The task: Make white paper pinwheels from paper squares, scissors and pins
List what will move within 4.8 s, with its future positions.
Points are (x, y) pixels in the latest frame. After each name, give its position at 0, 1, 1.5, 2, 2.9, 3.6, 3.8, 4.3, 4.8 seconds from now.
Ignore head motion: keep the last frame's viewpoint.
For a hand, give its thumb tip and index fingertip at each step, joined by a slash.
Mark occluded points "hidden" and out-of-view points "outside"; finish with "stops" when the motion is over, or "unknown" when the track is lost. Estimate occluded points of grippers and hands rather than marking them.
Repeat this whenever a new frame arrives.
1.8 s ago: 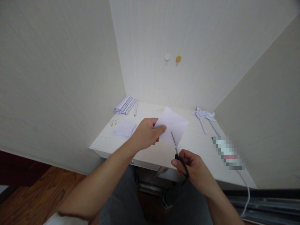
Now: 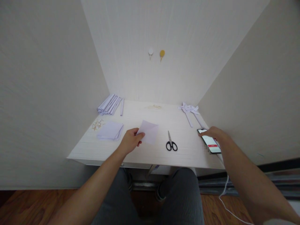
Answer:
creased white paper square: (148, 132) (148, 133) (149, 135) (142, 144) (152, 105) (159, 91) (160, 93) (147, 85) (144, 80)
black-handled scissors: (171, 142) (171, 142) (171, 142) (171, 147) (186, 99) (176, 89) (175, 91) (164, 100) (162, 102)
left hand: (144, 134)/(142, 137) (143, 134)/(142, 138) (144, 138)/(142, 141) (138, 147)/(134, 146) (148, 103)/(144, 108) (157, 92)/(155, 98) (157, 93)/(154, 100) (144, 86)/(142, 93) (142, 83)/(139, 91)

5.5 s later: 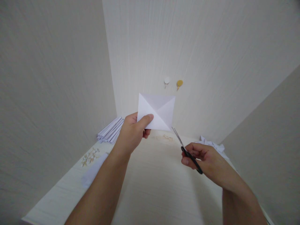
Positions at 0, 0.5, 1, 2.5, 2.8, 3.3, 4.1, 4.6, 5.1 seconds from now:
creased white paper square: (156, 112) (160, 115) (163, 115) (163, 116) (163, 116) (165, 118) (168, 120) stops
left hand: (153, 116)/(148, 125) (156, 119)/(150, 131) (158, 119)/(152, 131) (159, 120)/(154, 129) (160, 120)/(154, 129) (161, 122)/(155, 131) (164, 124)/(157, 133) stops
right hand: (179, 162)/(182, 160) (176, 164)/(185, 162) (175, 165)/(185, 163) (175, 162)/(191, 165) (175, 161)/(190, 165) (175, 162)/(188, 164) (175, 164)/(186, 163) (176, 164)/(188, 164) (175, 162)/(190, 165)

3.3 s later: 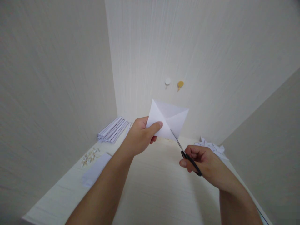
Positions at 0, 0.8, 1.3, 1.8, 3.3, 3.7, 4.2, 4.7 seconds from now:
creased white paper square: (167, 119) (169, 122) (170, 122) (170, 122) (173, 121) stops
left hand: (163, 123)/(157, 133) (166, 125)/(159, 134) (166, 126)/(159, 134) (166, 126)/(159, 134) (170, 129)/(164, 134) stops

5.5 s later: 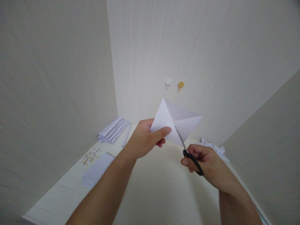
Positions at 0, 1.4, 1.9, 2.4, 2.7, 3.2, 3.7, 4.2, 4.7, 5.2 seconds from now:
creased white paper square: (175, 122) (191, 133) (188, 130) (188, 127) (170, 111) (168, 110) (172, 113) (174, 114) (173, 113) (175, 112)
black-handled scissors: (186, 151) (216, 136) (211, 137) (211, 137) (199, 144) (185, 157) (183, 155) stops
left hand: (172, 129)/(166, 135) (178, 138)/(176, 141) (182, 135)/(179, 142) (186, 139)/(183, 150) (172, 124)/(169, 137) (169, 123)/(167, 136) (171, 126)/(169, 140) (173, 126)/(170, 139) stops
right hand: (177, 161)/(192, 165) (195, 136)/(200, 138) (191, 136)/(194, 136) (192, 135)/(194, 139) (187, 150)/(185, 149) (173, 168)/(182, 170) (170, 166)/(183, 169) (169, 168)/(181, 170) (172, 167)/(181, 167) (173, 167)/(182, 166)

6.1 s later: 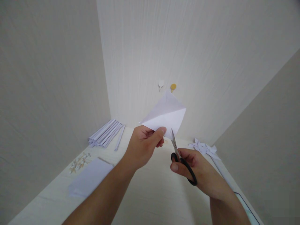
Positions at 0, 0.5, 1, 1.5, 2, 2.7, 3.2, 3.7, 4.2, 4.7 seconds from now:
creased white paper square: (166, 114) (166, 113) (165, 113) (168, 117) (170, 120) (170, 121) (170, 121) (170, 120) (171, 123) (171, 126)
right hand: (167, 168)/(180, 169) (166, 165)/(181, 168) (166, 162)/(183, 168) (165, 160)/(181, 166) (164, 161)/(181, 165) (165, 160)/(182, 165) stops

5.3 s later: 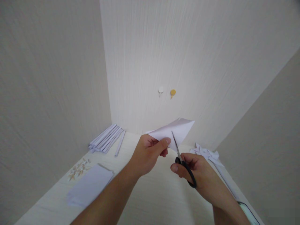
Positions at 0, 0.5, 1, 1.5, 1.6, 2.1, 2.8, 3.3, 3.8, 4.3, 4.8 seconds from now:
creased white paper square: (173, 131) (174, 129) (174, 131) (174, 131) (173, 133) (164, 125) (175, 153) (183, 141) (182, 138) (180, 134) (166, 124)
black-handled scissors: (180, 158) (181, 158) (181, 158) (181, 158) (181, 157) (201, 157) (204, 149) (211, 145) (214, 147) (213, 146) (193, 146)
left hand: (170, 138)/(167, 151) (171, 139)/(168, 153) (172, 139)/(168, 153) (171, 139)/(168, 153) (171, 138)/(168, 153) (162, 136)/(156, 150) (169, 162)/(164, 166) (176, 147)/(173, 150) (177, 146)/(174, 151) (173, 143)/(173, 144) (161, 132)/(159, 131)
right hand: (167, 166)/(183, 173) (167, 165)/(182, 172) (167, 167)/(183, 172) (167, 166)/(183, 173) (167, 167)/(183, 173) (187, 166)/(195, 169) (185, 151)/(188, 153) (191, 144)/(198, 154) (193, 143)/(199, 151) (191, 143)/(197, 152) (179, 152)/(180, 156)

